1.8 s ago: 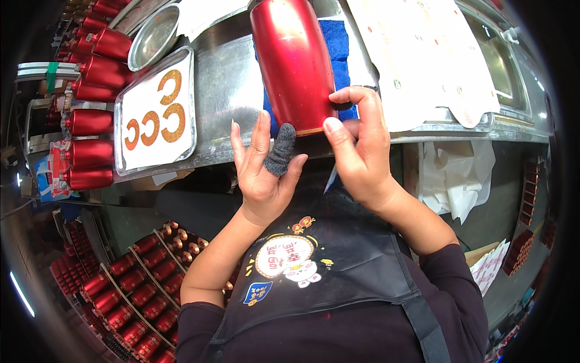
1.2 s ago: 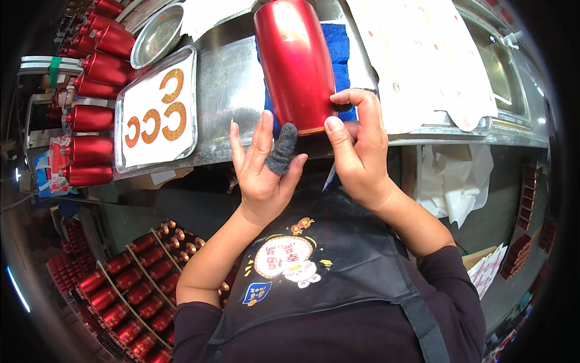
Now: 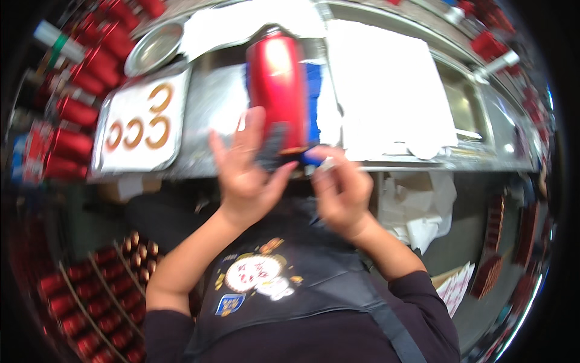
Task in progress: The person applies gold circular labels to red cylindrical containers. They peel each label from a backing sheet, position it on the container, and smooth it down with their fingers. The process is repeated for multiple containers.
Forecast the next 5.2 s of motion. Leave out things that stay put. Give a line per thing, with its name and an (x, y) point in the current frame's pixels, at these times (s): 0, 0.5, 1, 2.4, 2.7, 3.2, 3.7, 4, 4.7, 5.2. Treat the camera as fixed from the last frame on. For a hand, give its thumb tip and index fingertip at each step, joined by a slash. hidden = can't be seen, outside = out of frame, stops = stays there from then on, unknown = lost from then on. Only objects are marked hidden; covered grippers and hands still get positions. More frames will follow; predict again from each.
red metallic bottle: (277, 91) (280, 91) (281, 94) (278, 84) (280, 84) (279, 93) (281, 95) (280, 95) (275, 99) (268, 108)
small blue squeegee: (313, 159) hidden hidden hidden hidden hidden hidden hidden (394, 133) (457, 121)
left hand: (285, 167)/(275, 143) (264, 153)/(259, 118) (272, 155)/(262, 114) (263, 157)/(255, 144) (283, 153)/(288, 139) (301, 144)/(284, 85) (293, 157)/(251, 101) (295, 155)/(268, 104) (277, 159)/(250, 110) (275, 166)/(246, 123)
right hand: (320, 165)/(310, 147) (299, 181)/(302, 157) (291, 191)/(275, 167) (296, 167)/(298, 146) (302, 168)/(304, 145) (312, 181)/(308, 160) (318, 181)/(313, 161) (313, 187)/(302, 169) (398, 95)/(397, 84) (452, 98)/(451, 108)

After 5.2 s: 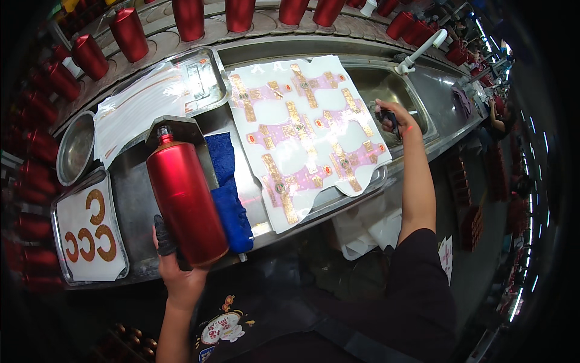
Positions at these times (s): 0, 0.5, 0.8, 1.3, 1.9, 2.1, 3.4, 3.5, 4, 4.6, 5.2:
clear decal label with gold characters: hidden hidden hidden hidden hidden hidden (386, 99) (383, 102) (308, 160) (189, 198) (187, 202)
small blue squeegee: (388, 123) (388, 125) (406, 150) (394, 130) (380, 168) (381, 164) (398, 117) (401, 119) (383, 181) (243, 176) (248, 237)
left hand: (211, 251)/(172, 222) (209, 251)/(169, 221) (210, 253)/(166, 219) (210, 251)/(166, 219) (210, 247)/(170, 215) (210, 245)/(168, 213) (227, 257)/(182, 215) (225, 266)/(177, 216) (284, 169)/(283, 128) (175, 222)/(161, 215) (177, 221)/(159, 202)
right hand: (378, 102)/(379, 112) (381, 113)/(386, 112) (383, 123)/(384, 131) (384, 115)/(385, 123) (381, 141)/(385, 143) (384, 136)/(389, 136) (401, 88)/(402, 87) (400, 80)/(399, 77) (341, 116)/(341, 111) (179, 155)/(183, 149) (209, 204)/(192, 158)

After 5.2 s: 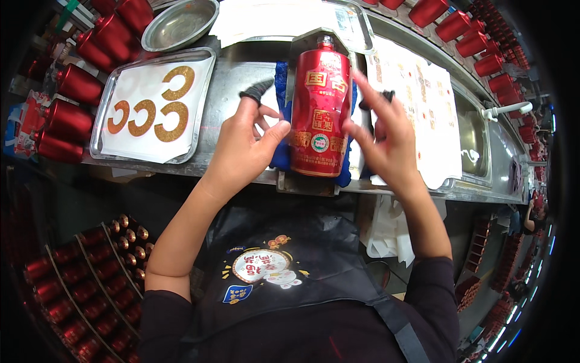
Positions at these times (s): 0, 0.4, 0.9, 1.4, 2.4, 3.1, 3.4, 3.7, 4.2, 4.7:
left hand: (284, 128)/(269, 103) (312, 156)/(315, 98) (314, 148)/(310, 92) (317, 156)/(314, 93) (317, 188)/(294, 96) (316, 158)/(313, 95) (308, 149)/(304, 86) (312, 154)/(311, 91) (309, 148)/(299, 84) (305, 152)/(305, 91)
right hand: (343, 123)/(354, 75) (330, 160)/(333, 102) (327, 140)/(330, 88) (330, 135)/(339, 79) (339, 136)/(358, 81) (326, 142)/(335, 89) (339, 132)/(344, 87) (336, 147)/(338, 102) (336, 145)/(344, 94) (324, 151)/(334, 96)

